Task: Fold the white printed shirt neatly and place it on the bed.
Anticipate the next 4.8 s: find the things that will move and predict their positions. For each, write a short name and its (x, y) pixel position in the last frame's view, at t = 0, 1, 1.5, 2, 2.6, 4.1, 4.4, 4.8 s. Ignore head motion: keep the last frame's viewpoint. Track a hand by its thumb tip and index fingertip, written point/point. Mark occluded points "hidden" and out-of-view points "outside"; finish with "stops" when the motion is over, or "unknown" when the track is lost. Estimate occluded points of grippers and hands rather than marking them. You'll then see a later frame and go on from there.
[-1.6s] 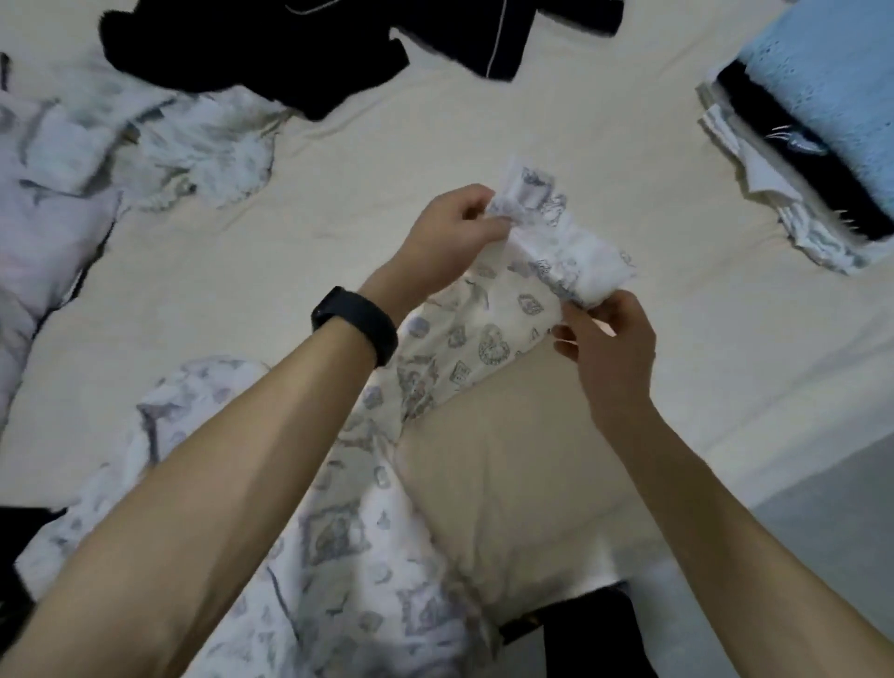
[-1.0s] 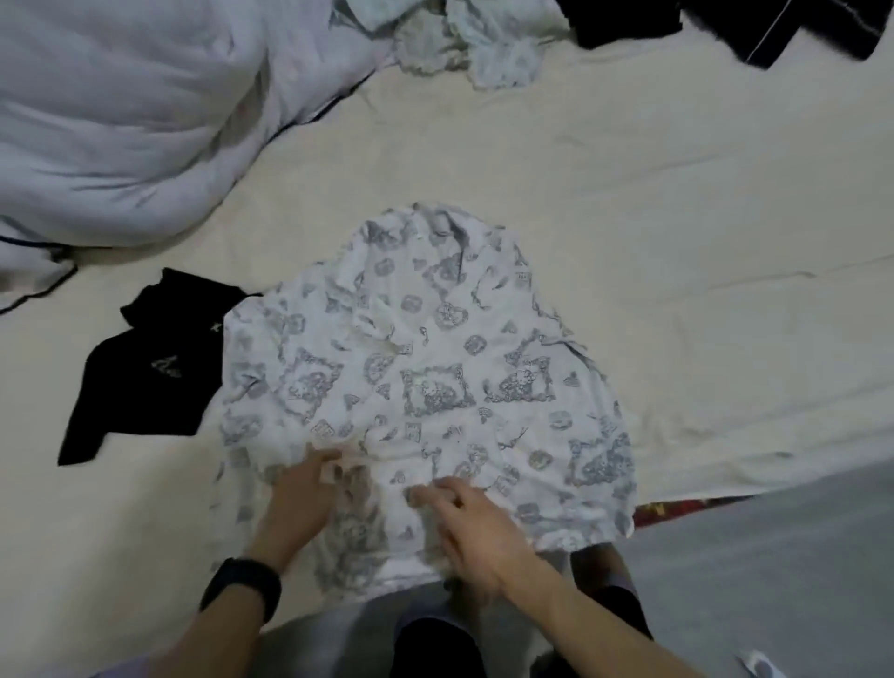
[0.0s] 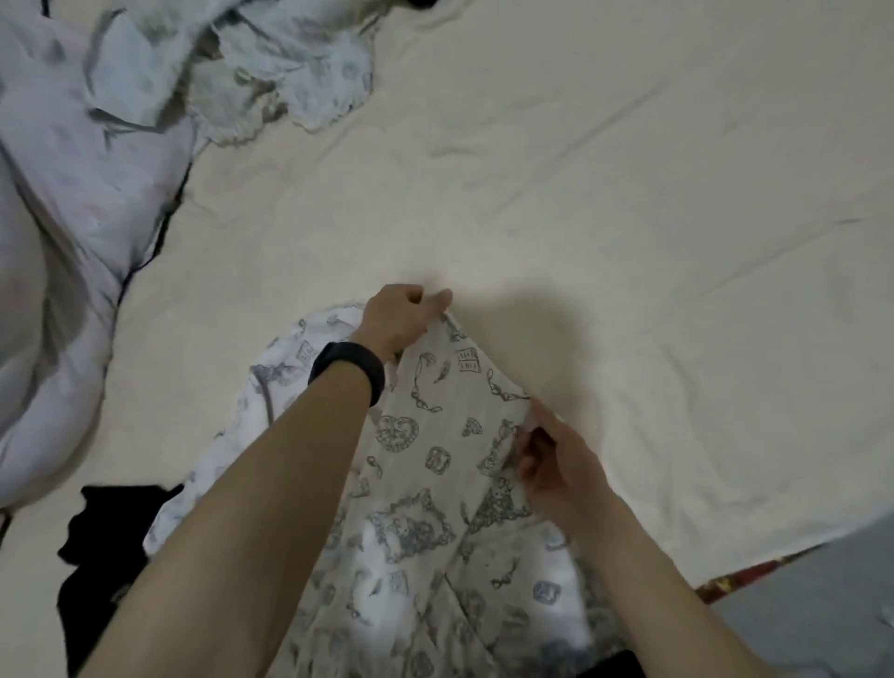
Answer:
white printed shirt: (391, 510) (379, 535) (319, 612) outside (217, 673) outside outside outside
left hand: (449, 288)/(421, 312) (374, 663)/(341, 621) outside outside outside outside outside outside
right hand: (522, 405)/(530, 427) (391, 463)/(400, 397) outside/(315, 659) (263, 654)/(266, 586) (96, 654)/(94, 622) outside outside outside

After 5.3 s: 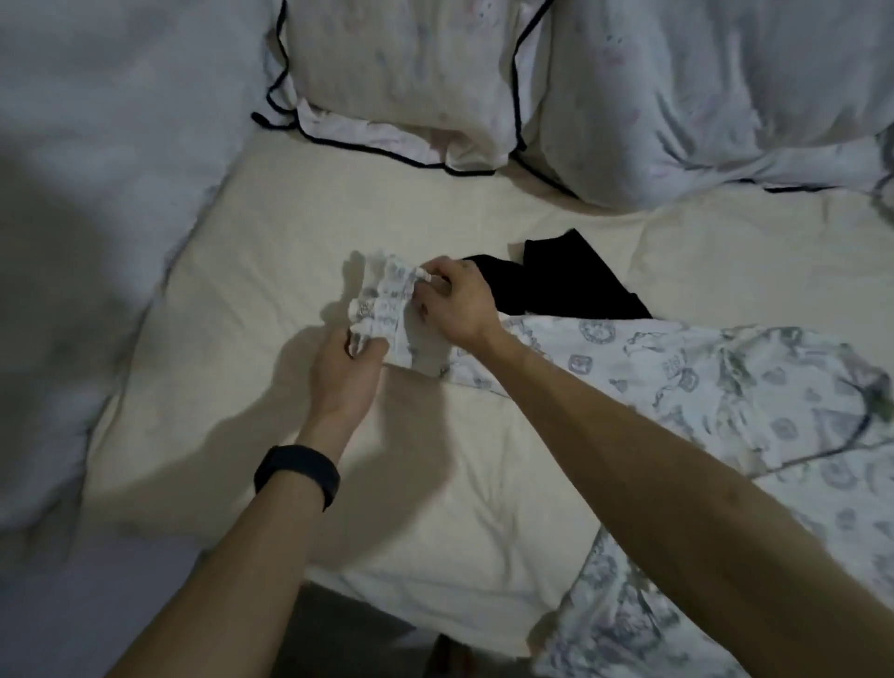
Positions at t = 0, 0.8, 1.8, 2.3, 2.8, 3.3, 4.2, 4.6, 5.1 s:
white printed shirt: (782, 454) (827, 562) (802, 548) (812, 546) (808, 534) (798, 519) (796, 542) (801, 557) (773, 561)
left hand: (379, 343)/(379, 342) outside/(842, 641) (642, 457)/(641, 435) (663, 464)/(652, 436) (675, 459)/(650, 437) (670, 446)/(647, 459) (772, 554)/(784, 502) (711, 587)/(681, 524) outside/(579, 675)
right hand: (424, 286)/(420, 282) outside outside outside (735, 352)/(738, 369) (724, 332)/(718, 342) (829, 618)/(853, 586) outside outside

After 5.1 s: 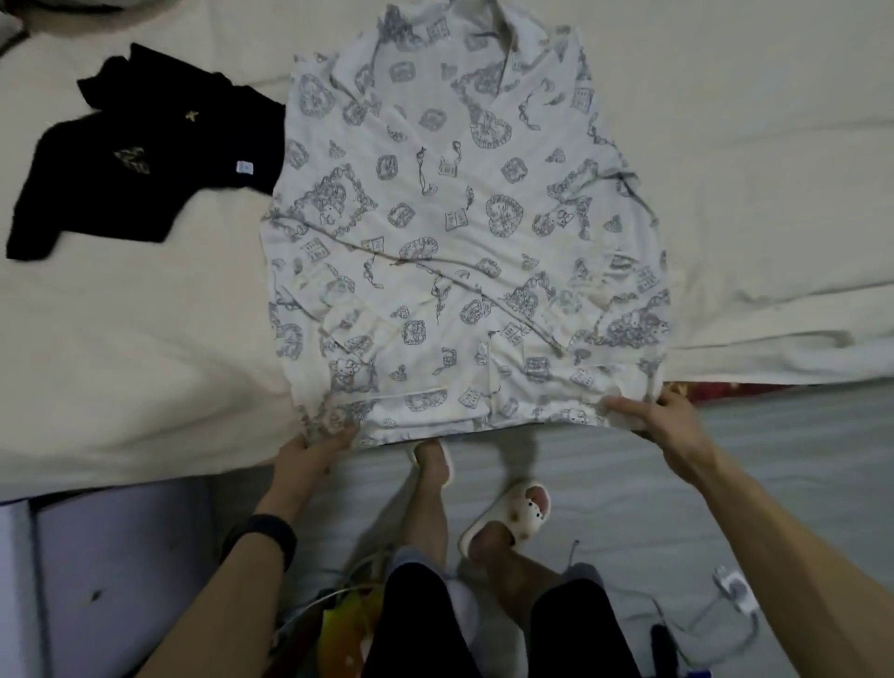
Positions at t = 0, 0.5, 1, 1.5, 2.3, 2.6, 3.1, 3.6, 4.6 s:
white printed shirt: (461, 245) (463, 276) (470, 351) (450, 333) (436, 166) (450, 188) (453, 176) stops
left hand: (352, 428)/(341, 431) (304, 464)/(291, 455) (197, 563)/(196, 534) (204, 506)/(200, 488) (336, 64)/(327, 56) (392, 76)/(384, 98) (314, 106)/(289, 128) (297, 75)/(280, 91) (365, 153)/(346, 117)
right hand: (602, 404)/(612, 398) (692, 414)/(716, 422) (867, 464)/(885, 474) (820, 429)/(826, 403) (525, 36)/(536, 39) (495, 65)/(504, 87) (579, 71)/(584, 90) (581, 64)/(593, 63) (569, 139)/(578, 95)

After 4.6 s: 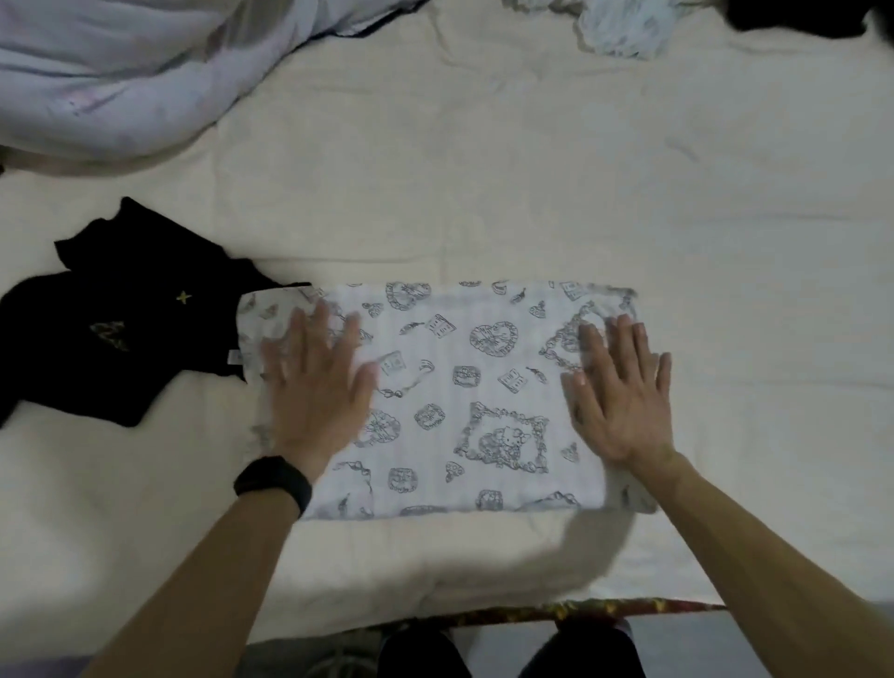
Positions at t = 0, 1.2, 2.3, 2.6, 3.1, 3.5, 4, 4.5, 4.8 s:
white printed shirt: (454, 398) (505, 413) (329, 417) (301, 426) (330, 403) (337, 408) (340, 428) (383, 664) (384, 677)
left hand: (369, 364)/(352, 318) (670, 481)/(658, 472) (235, 512)/(247, 508) (231, 521)/(241, 534) (266, 486)/(255, 495) (267, 489)/(271, 489) (270, 520)/(273, 519) outside outside
right hand: (580, 375)/(594, 327) (630, 342)/(624, 356) (275, 347)/(291, 322) (227, 368)/(248, 335) (390, 461)/(441, 450) (392, 487)/(416, 505) (416, 507)/(430, 521) outside outside

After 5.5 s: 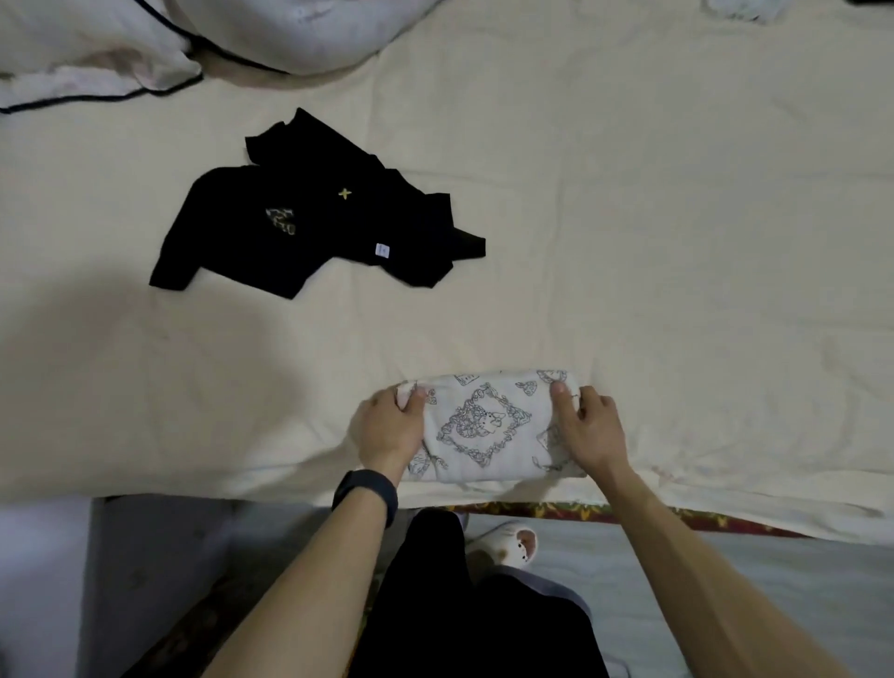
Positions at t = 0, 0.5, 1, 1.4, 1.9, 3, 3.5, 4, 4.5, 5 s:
white printed shirt: (489, 426) (496, 419) (518, 438) hidden hidden outside outside outside outside outside
left hand: (416, 384)/(401, 400) (426, 385)/(421, 392) (425, 368)/(414, 376) unknown
right hand: (557, 384)/(566, 413) (556, 375)/(570, 391) (595, 378)/(596, 400) unknown

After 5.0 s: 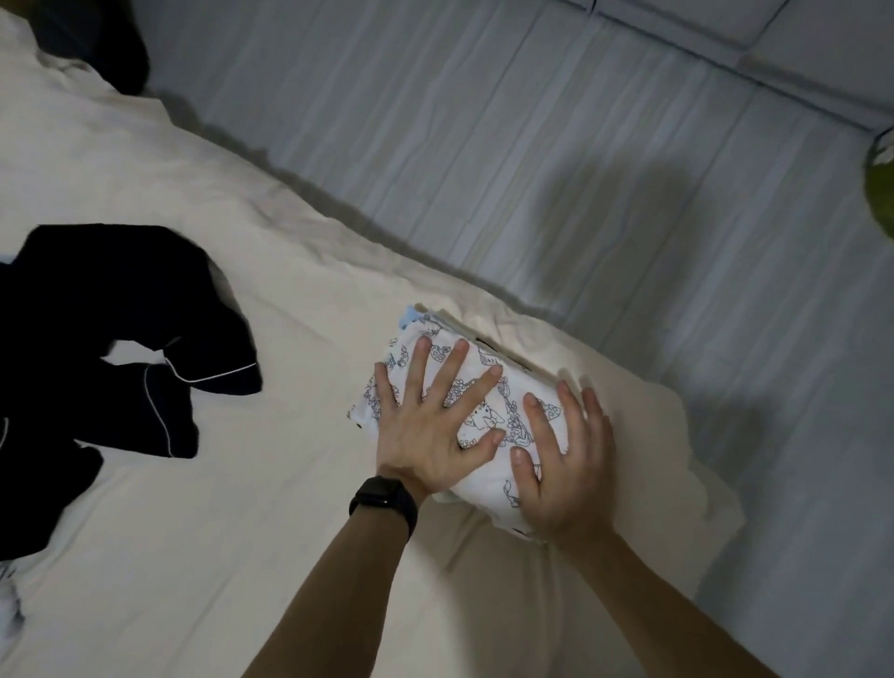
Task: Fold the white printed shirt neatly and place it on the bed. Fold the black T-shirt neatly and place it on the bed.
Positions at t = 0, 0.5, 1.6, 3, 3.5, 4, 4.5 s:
white printed shirt: (482, 426) (471, 443) (423, 388) stops
left hand: (495, 427)/(488, 367) (499, 433)/(488, 371) outside outside outside unknown
right hand: (524, 437)/(535, 396) (521, 458)/(536, 409) unknown

